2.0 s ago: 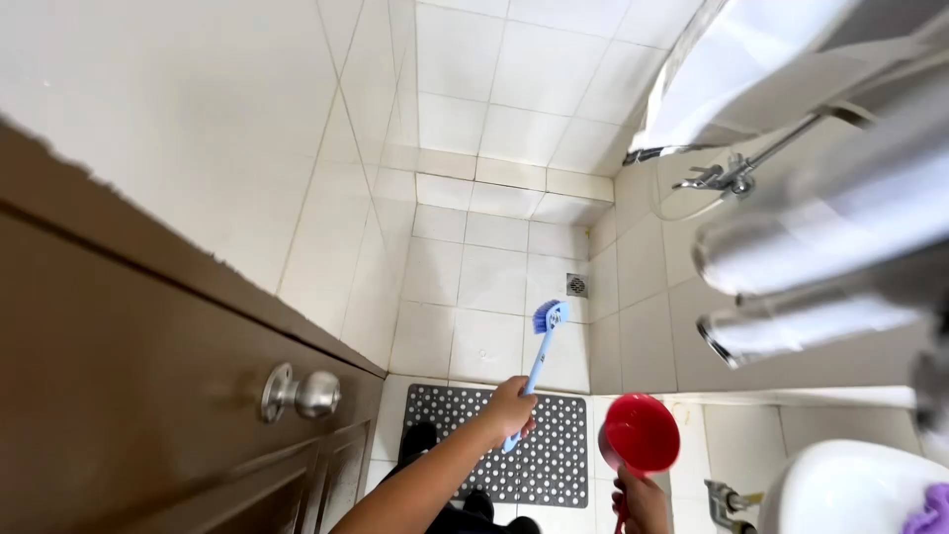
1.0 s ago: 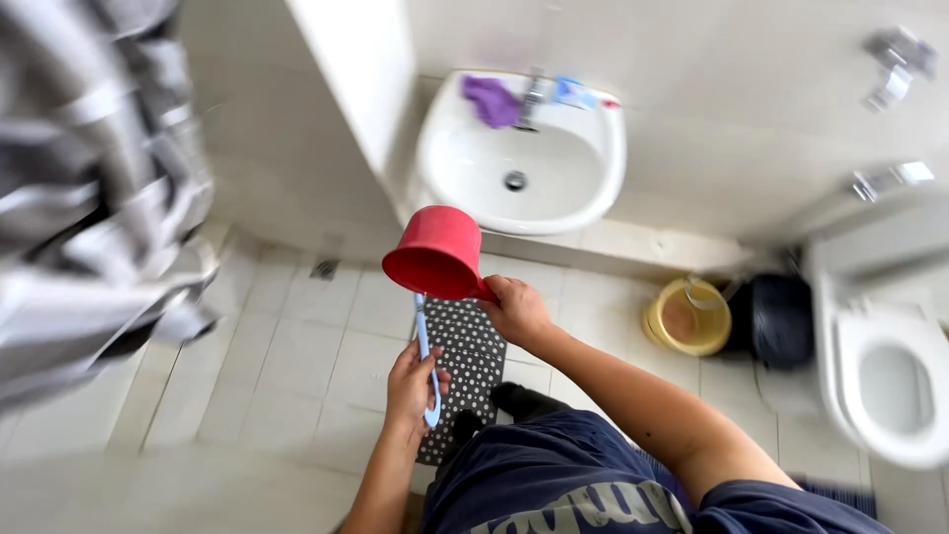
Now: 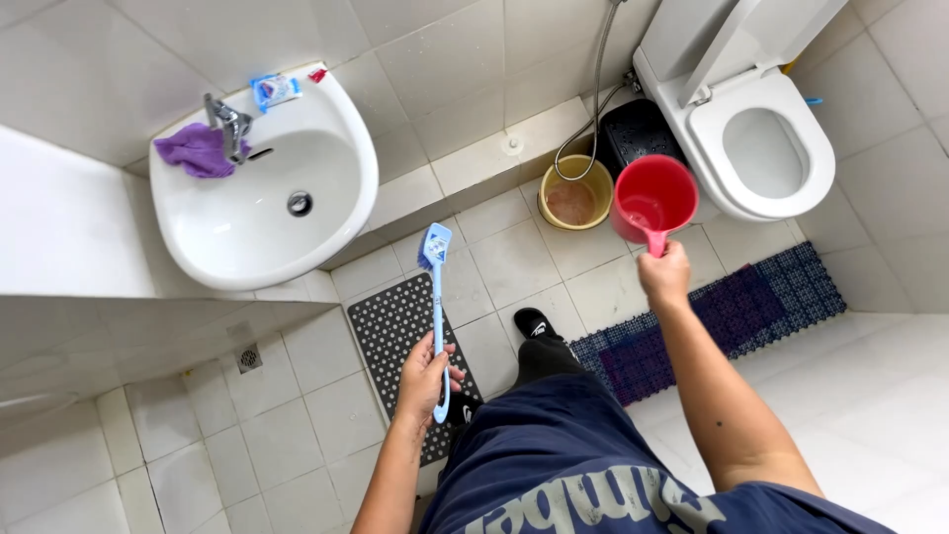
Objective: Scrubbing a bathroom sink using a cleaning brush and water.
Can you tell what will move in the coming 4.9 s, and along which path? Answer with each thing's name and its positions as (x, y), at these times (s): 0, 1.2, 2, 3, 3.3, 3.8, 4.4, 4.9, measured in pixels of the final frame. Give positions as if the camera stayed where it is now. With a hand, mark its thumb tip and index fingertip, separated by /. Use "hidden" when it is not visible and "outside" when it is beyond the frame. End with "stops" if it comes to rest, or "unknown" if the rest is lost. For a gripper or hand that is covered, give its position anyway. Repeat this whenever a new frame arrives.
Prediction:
light blue long-handled scrub brush: (437, 317) (474, 241) (477, 229) (634, 162) (714, 184) (663, 153) (304, 194) (316, 172)
red plastic water dipper: (654, 200) (502, 151) (499, 143) stops
left hand: (444, 352)/(440, 329) (483, 263)/(476, 256) (484, 251)/(477, 244) (599, 224)/(585, 191) (530, 218)/(506, 188) (389, 287)/(369, 262) (279, 290)/(270, 272) (235, 262)/(224, 254)
right hand: (647, 256)/(657, 249) (514, 179)/(515, 167) (528, 178)/(538, 171) (637, 191)/(623, 199) (704, 208)/(704, 218) (675, 197)/(682, 207) (343, 191)/(336, 178) (340, 148)/(346, 155)

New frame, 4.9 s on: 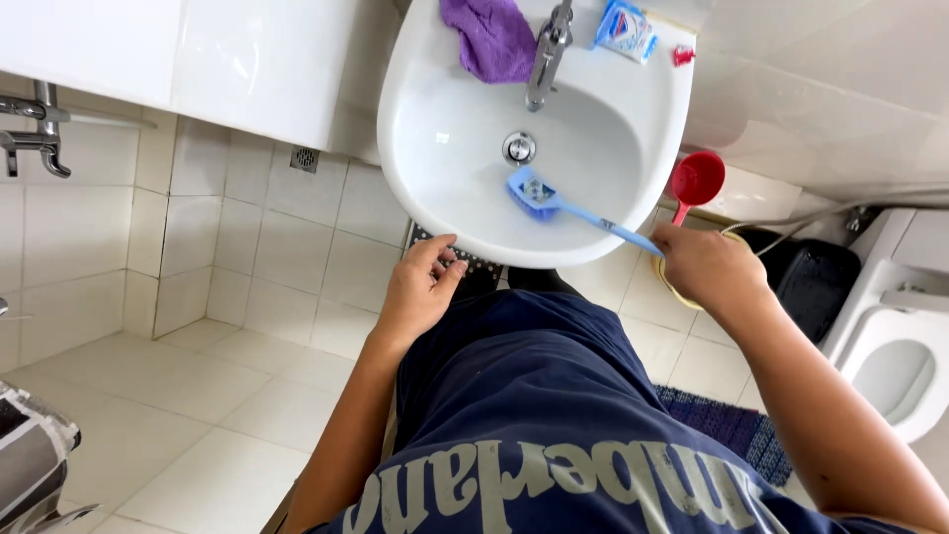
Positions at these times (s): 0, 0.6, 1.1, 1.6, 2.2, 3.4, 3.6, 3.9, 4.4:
light blue long-handled scrub brush: (605, 225) (527, 229) (511, 216) (513, 224) (612, 223) (611, 238) (539, 223) (583, 214) (605, 204)
left hand: (464, 265)/(455, 239) (431, 231)/(426, 204) (422, 235)/(420, 210) (462, 233)/(461, 202) (480, 229)/(475, 202) (441, 194)/(443, 167) (436, 190)/(435, 162) (452, 198)/(448, 172) (476, 203)/(469, 177)
right hand: (662, 246)/(649, 237) (576, 260)/(582, 258) (561, 256)/(563, 248) (567, 263)/(567, 247) (643, 246)/(636, 232) (644, 274)/(629, 245) (587, 258)/(577, 239) (628, 246)/(614, 226) (647, 228)/(632, 216)

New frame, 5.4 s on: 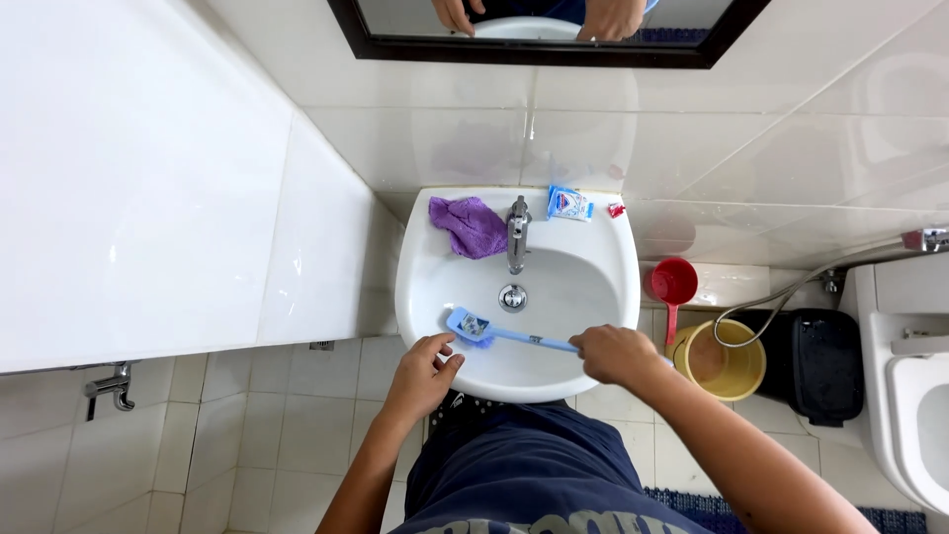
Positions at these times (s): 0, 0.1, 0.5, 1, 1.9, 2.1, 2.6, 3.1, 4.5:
light blue long-handled scrub brush: (546, 343) (588, 341) (573, 350) (599, 344) (629, 340) (555, 355) (558, 361) (588, 366) (553, 354)
left hand: (462, 359)/(455, 337) (461, 357)/(453, 337) (472, 356)/(465, 335) (475, 353)/(466, 334) (468, 362)/(460, 343) (468, 368)/(460, 348) (581, 495)/(603, 466) outside (452, 221)/(458, 221)
right hand: (589, 356)/(577, 348) (632, 346)/(614, 343) (614, 361)/(598, 351) (639, 360)/(626, 352) (657, 361)/(648, 347) (604, 368)/(596, 357) (605, 383)/(593, 368) (628, 386)/(620, 374) (590, 382)/(578, 359)

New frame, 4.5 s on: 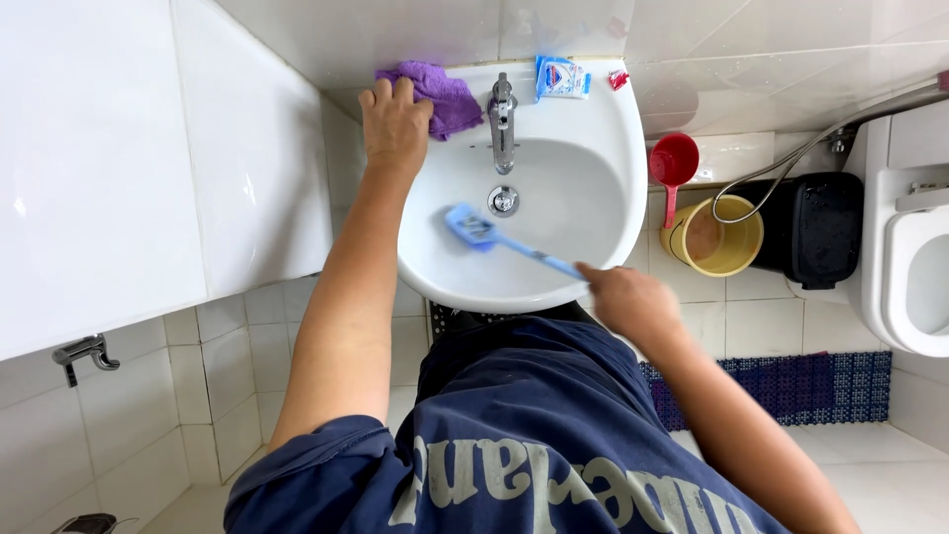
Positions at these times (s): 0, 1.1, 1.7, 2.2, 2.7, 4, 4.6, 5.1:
light blue long-handled scrub brush: (552, 261) (566, 285) (512, 290) (496, 289) (474, 290) (426, 290) (402, 314) (458, 303)
left hand: (419, 119)/(426, 117) (387, 277)/(378, 258) (514, 307)/(522, 282) (528, 302)/(505, 299) (496, 294)/(490, 285) (463, 276)/(447, 278) (443, 288)/(425, 291) (492, 290)/(477, 295)
right hand: (594, 286)/(579, 263) (614, 305)/(600, 282) (563, 318)/(547, 297) (557, 359)/(530, 306) (502, 347)/(511, 354) (403, 386)/(424, 355) (381, 435)/(394, 397) (460, 399)/(476, 368)

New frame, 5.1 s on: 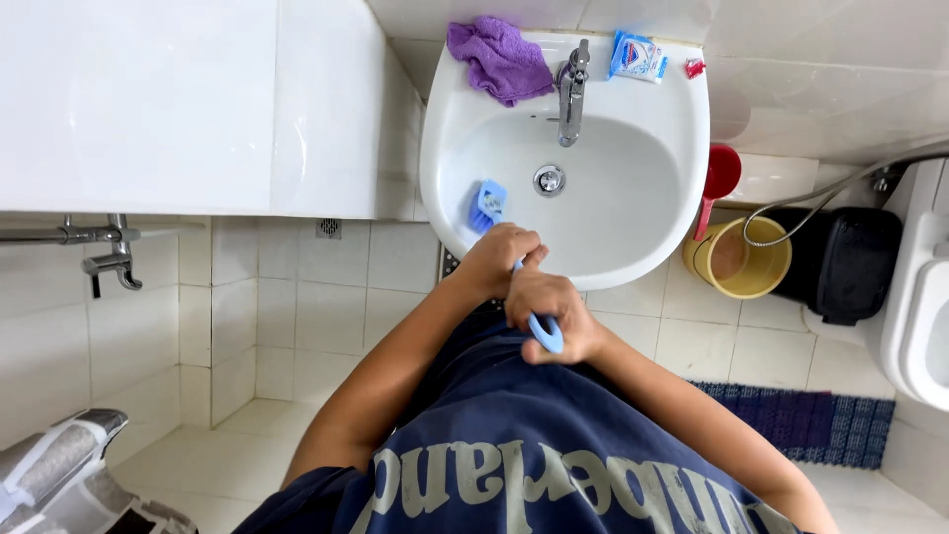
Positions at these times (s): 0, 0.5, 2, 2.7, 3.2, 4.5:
light blue long-handled scrub brush: (517, 264) (606, 255) (631, 251) (666, 237) (674, 233) (750, 271)
left hand: (546, 259)/(530, 263) (617, 263)/(607, 253) (633, 264)/(600, 259) (672, 248)/(657, 240) (674, 248)/(660, 239) (730, 276)/(732, 257)
right hand: (522, 353)/(533, 329) (686, 306)/(641, 299) (702, 234)/(708, 257) (741, 234)/(743, 255) (739, 253)/(731, 264) (817, 294)/(798, 309)

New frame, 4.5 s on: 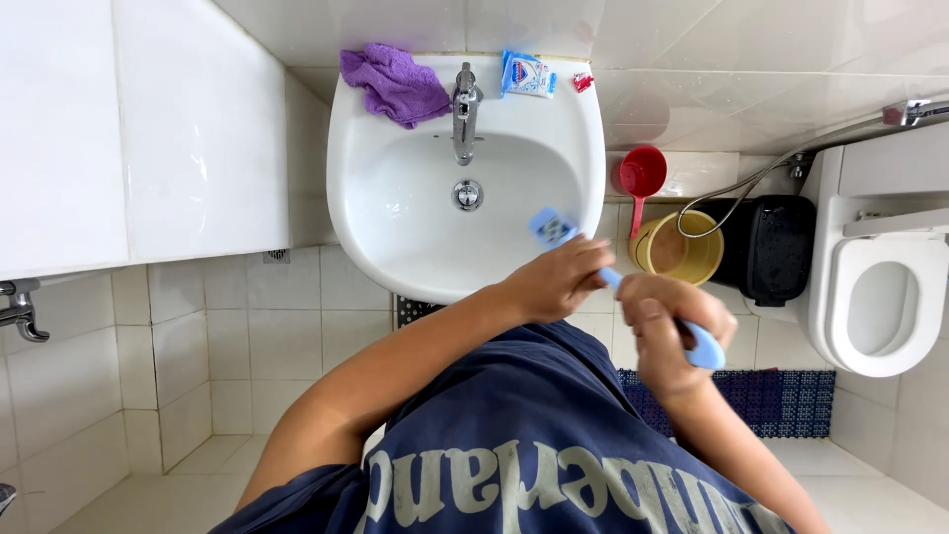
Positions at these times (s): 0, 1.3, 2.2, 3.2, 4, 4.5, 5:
light blue long-handled scrub brush: (612, 277) (526, 236) (587, 265) (520, 246) (450, 267) (343, 235) (328, 211)
left hand: (608, 282)/(609, 263) (526, 240)/(520, 228) (581, 254)/(579, 246) (515, 236)/(517, 231) (461, 268)/(455, 254) (370, 238)/(377, 220) (355, 220)/(350, 214)
right hand: (651, 299)/(639, 315) (552, 282)/(561, 290) (606, 335)/(615, 339) (512, 307)/(522, 307) (459, 328)/(472, 297) (267, 304)/(296, 275) (254, 264)/(270, 245)

